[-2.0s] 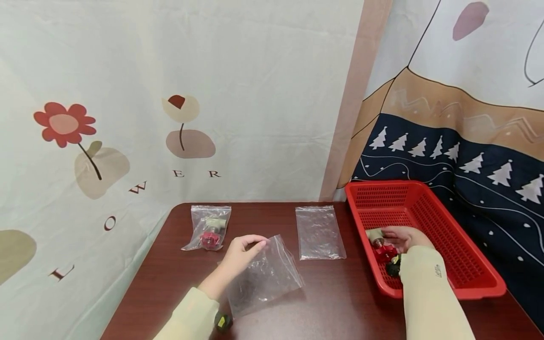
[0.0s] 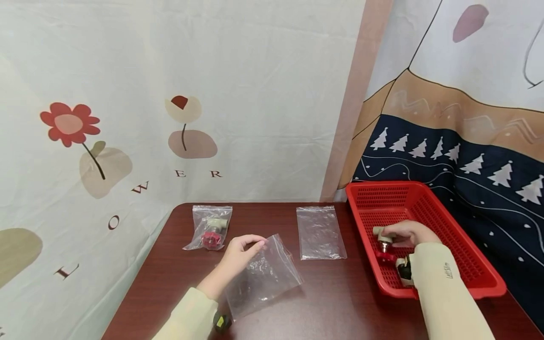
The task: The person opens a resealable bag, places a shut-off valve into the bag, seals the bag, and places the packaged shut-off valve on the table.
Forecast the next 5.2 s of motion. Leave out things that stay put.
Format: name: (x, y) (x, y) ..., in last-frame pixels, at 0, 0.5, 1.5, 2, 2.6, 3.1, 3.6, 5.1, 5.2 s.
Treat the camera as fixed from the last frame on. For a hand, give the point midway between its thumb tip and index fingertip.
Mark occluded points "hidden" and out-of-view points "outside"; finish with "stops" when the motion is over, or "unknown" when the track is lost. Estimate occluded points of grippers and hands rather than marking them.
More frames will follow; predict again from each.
beige shut-off valve with red handwheel: (385, 243) (388, 232) (355, 220) (327, 240) (308, 249) (308, 244) (305, 248) (296, 253) (296, 253)
left hand: (257, 243) (256, 244) (259, 242) (261, 243) (264, 246) (267, 251) (265, 247) stops
right hand: (373, 237) (384, 225) (358, 215) (329, 233) (310, 241) (309, 235) (307, 240) (297, 247) (296, 246)

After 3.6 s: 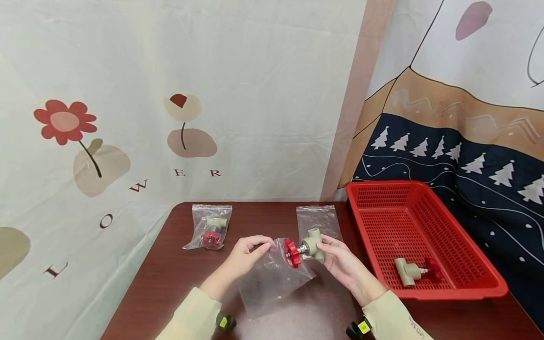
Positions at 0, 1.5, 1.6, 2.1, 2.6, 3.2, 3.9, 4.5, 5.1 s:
clear resealable plastic bag: (273, 278) (266, 277) (266, 277) (266, 277) (264, 274) (263, 278) (261, 277) (261, 274) (261, 272)
beige shut-off valve with red handwheel: (305, 248) (295, 253) (296, 253) (293, 253) (296, 247) (290, 257) (284, 263) (285, 267) (279, 272)
right hand: (307, 240) (297, 247) (297, 246) (294, 247) (294, 248) (292, 249) (285, 252) (284, 261) (282, 263)

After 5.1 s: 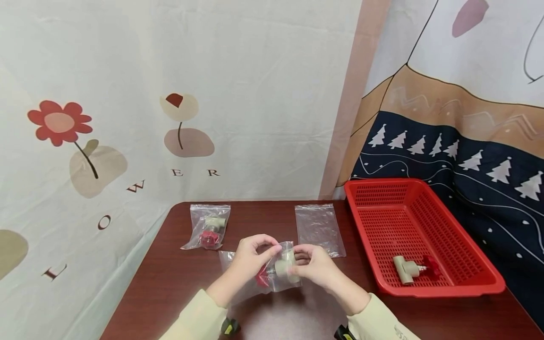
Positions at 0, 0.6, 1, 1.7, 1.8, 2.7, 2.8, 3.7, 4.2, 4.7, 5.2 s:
clear resealable plastic bag: (259, 272) (258, 270) (266, 258) (269, 257) (268, 257) (272, 261) stops
beige shut-off valve with red handwheel: (278, 271) (271, 276) (272, 260) (272, 260) (272, 260) (272, 268) stops
left hand: (273, 248) (270, 245) (265, 240) (261, 237) (260, 236) (253, 233) (254, 233) (261, 236) stops
right hand: (281, 262) (273, 271) (278, 260) (289, 270) (290, 268) (302, 254) (302, 254) (267, 241) (266, 239) (267, 239) (270, 244)

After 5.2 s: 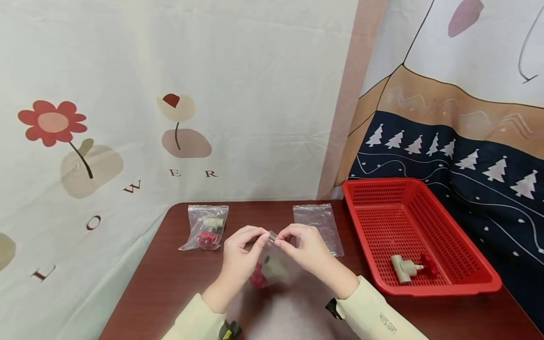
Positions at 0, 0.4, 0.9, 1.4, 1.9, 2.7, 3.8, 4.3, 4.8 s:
clear resealable plastic bag: (269, 264) (267, 260) (268, 257) (269, 256) (270, 255) (263, 256) (264, 260) (266, 250) (265, 239)
beige shut-off valve with red handwheel: (268, 270) (266, 265) (267, 264) (267, 264) (270, 263) (261, 262) (263, 267) (265, 258) (266, 247)
left hand: (262, 236) (258, 233) (254, 230) (250, 229) (251, 228) (249, 231) (250, 235) (254, 220) (257, 204)
right hand: (268, 244) (276, 248) (284, 251) (294, 254) (302, 256) (368, 227) unknown

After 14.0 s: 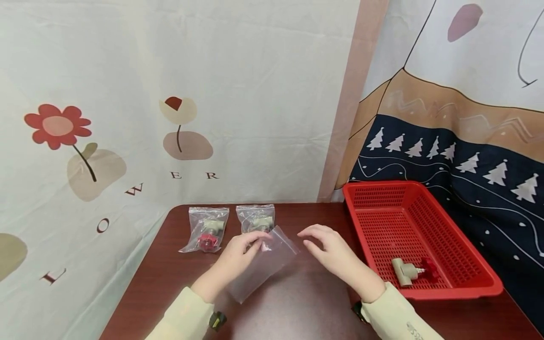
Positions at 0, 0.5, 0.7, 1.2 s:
right hand: (293, 240) (284, 251) (284, 254) (282, 258)

